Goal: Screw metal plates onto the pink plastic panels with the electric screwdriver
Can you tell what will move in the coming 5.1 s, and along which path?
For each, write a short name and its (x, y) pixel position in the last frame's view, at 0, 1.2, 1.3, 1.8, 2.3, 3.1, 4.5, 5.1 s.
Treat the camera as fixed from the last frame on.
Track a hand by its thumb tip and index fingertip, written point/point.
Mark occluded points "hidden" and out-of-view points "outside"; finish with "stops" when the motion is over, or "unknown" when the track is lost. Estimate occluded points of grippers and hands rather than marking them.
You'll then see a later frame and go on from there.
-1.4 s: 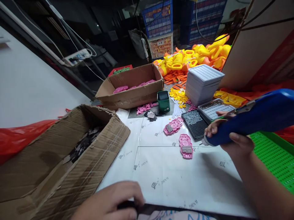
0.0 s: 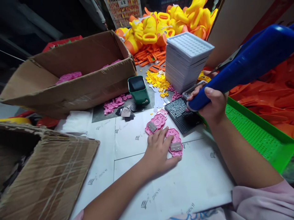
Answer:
blue electric screwdriver: (241, 67) (226, 130) (224, 129) (220, 128) (209, 139) (223, 76) (223, 111) (203, 138)
left hand: (179, 158)/(173, 137) (181, 157)/(176, 142) (181, 157)/(176, 142) (181, 156)/(176, 142) (182, 157)/(177, 143) stops
right hand: (205, 89)/(204, 87) (220, 141)/(209, 114) (218, 140)/(207, 110) (217, 139)/(207, 110) (201, 152)/(195, 123) (197, 89)/(199, 81) (222, 111)/(209, 88) (203, 151)/(192, 118)

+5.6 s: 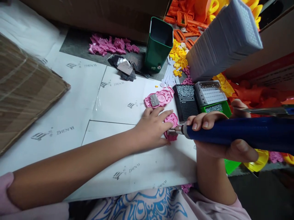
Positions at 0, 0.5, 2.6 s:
blue electric screwdriver: (243, 131) (238, 135) outside
pink panel with metal plate: (171, 126) (172, 126) (160, 120)
left hand: (170, 141)/(172, 126) (170, 141)/(171, 127) (162, 136)/(163, 112)
right hand: (238, 145)/(238, 115) (229, 147)/(228, 120) outside

